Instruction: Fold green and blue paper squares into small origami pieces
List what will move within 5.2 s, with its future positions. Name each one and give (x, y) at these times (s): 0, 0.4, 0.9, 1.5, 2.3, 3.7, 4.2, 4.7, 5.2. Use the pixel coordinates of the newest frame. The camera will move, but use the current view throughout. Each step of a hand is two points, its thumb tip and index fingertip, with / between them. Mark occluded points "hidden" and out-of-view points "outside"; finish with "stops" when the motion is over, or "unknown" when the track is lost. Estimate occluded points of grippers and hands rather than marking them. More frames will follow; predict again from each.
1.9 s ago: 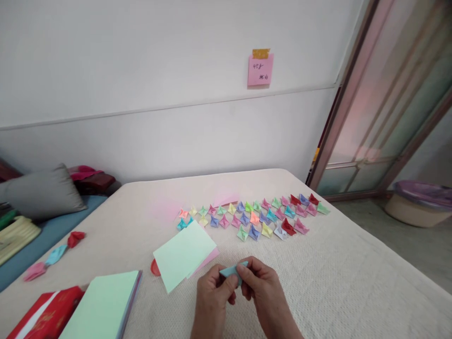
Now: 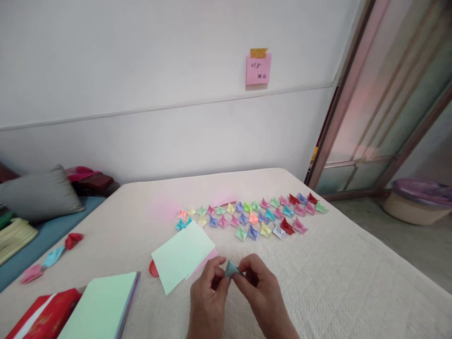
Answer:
blue origami piece: (232, 269) (231, 269) (234, 276) (235, 287) (231, 275) (233, 273) (229, 270) (230, 270) (232, 274)
left hand: (231, 272)/(227, 262) (232, 274)/(226, 256) (232, 273)/(236, 273) (232, 275)/(231, 286) (231, 277)/(224, 280) (228, 277)/(228, 278) (230, 277)/(225, 273) (230, 274)/(221, 261) (227, 268)/(221, 261)
right hand: (234, 272)/(242, 278) (235, 270)/(239, 277) (236, 276)/(238, 278) (235, 276)/(239, 286) (235, 276)/(235, 277) (239, 281)/(239, 283) (240, 280)/(237, 276) (230, 272)/(235, 285) (232, 274)/(241, 289)

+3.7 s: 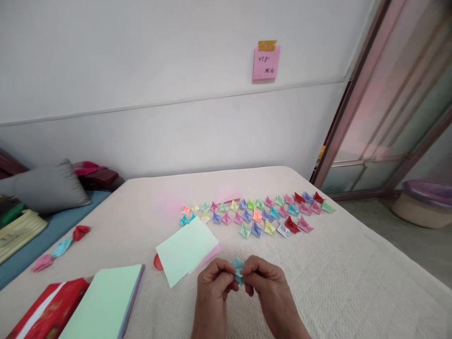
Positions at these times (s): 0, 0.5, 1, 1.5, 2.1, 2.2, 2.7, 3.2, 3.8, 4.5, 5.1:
left hand: (233, 272)/(233, 273) (236, 272)/(231, 269) (235, 270)/(226, 256) (232, 263)/(226, 256) (232, 267)/(229, 250) (236, 272)/(236, 253) (236, 273)/(235, 273) (234, 273)/(230, 270) (235, 273)/(232, 272) (236, 275)/(234, 273) (237, 271)/(235, 271)
right hand: (245, 277)/(245, 279) (246, 276)/(242, 272) (235, 268)/(240, 281) (238, 270)/(246, 285) (241, 273)/(235, 255) (239, 276)/(234, 270) (238, 277)/(239, 281) (238, 276)/(239, 277) (237, 271)/(240, 272) (241, 274)/(240, 282) (239, 270)/(240, 277)

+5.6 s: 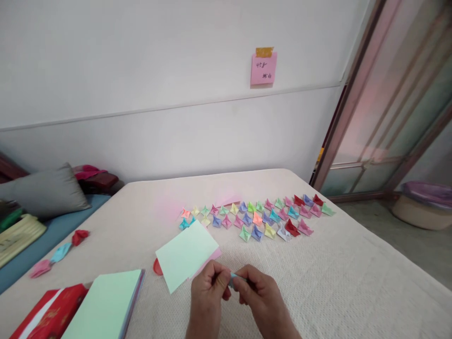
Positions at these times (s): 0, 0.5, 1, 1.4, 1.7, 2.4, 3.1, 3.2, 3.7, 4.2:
blue origami piece: (233, 278) (234, 279) (234, 269) (235, 268) (234, 270) (236, 273) (234, 267) (234, 268) (233, 266) (232, 271)
left hand: (230, 267)/(230, 282) (230, 267)/(232, 282) (238, 274)/(240, 287) (239, 275)/(234, 287) (243, 276)/(234, 269) (233, 275)/(233, 259) (231, 275)/(237, 269) (230, 274)/(236, 271) (230, 271)/(229, 265) (223, 269)/(223, 260)
right hand: (232, 275)/(237, 293) (235, 271)/(236, 289) (242, 265)/(243, 284) (240, 275)/(235, 267) (240, 274)/(234, 263) (240, 265)/(237, 277) (242, 278)/(232, 272) (242, 278)/(232, 274) (244, 274)/(237, 276) (246, 269)/(243, 277)

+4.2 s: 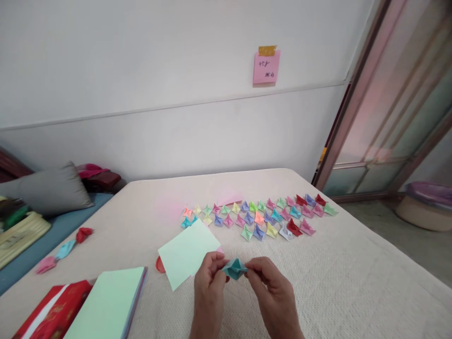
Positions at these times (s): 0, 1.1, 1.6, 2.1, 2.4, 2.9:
blue origami piece: (235, 269) (230, 271) (233, 253) (236, 241) (231, 234) (232, 234)
left hand: (225, 267)/(226, 258) (223, 260)/(225, 261) (221, 256)/(221, 253) (213, 244)/(214, 247) (207, 243)/(208, 246) (152, 249)/(148, 248)
right hand: (248, 267)/(246, 275) (247, 279)/(237, 284) unknown

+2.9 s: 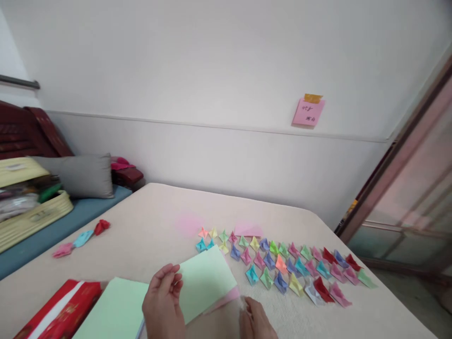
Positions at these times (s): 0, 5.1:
light green paper sheet: (203, 281) (266, 325)
left hand: (176, 270)/(172, 267) (246, 299)/(252, 297)

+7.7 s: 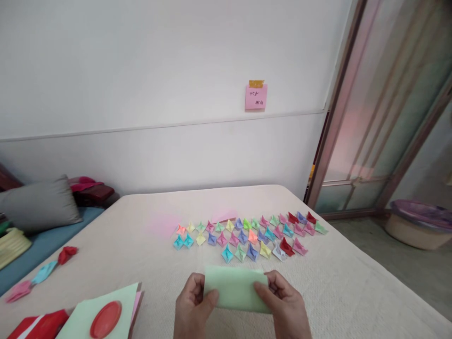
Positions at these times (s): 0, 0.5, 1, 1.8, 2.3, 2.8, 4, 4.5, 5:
light green paper sheet: (236, 288) (235, 289) (234, 289) (234, 290) (232, 288) (232, 288) (228, 306) (218, 300) (223, 305)
left hand: (219, 288)/(211, 288) (218, 287)/(203, 265) (217, 286)/(202, 264) (215, 285)/(200, 264) (213, 283)/(196, 262) (213, 281)/(197, 263) (202, 306)/(206, 282) (228, 318)/(232, 306) outside/(223, 314)
right hand: (255, 280)/(263, 292) (254, 278)/(264, 291) (255, 277)/(262, 263) (256, 276)/(261, 261) (252, 277)/(257, 262) (253, 276)/(256, 263) (250, 302)/(244, 292) (240, 307)/(232, 315) (238, 313)/(233, 306)

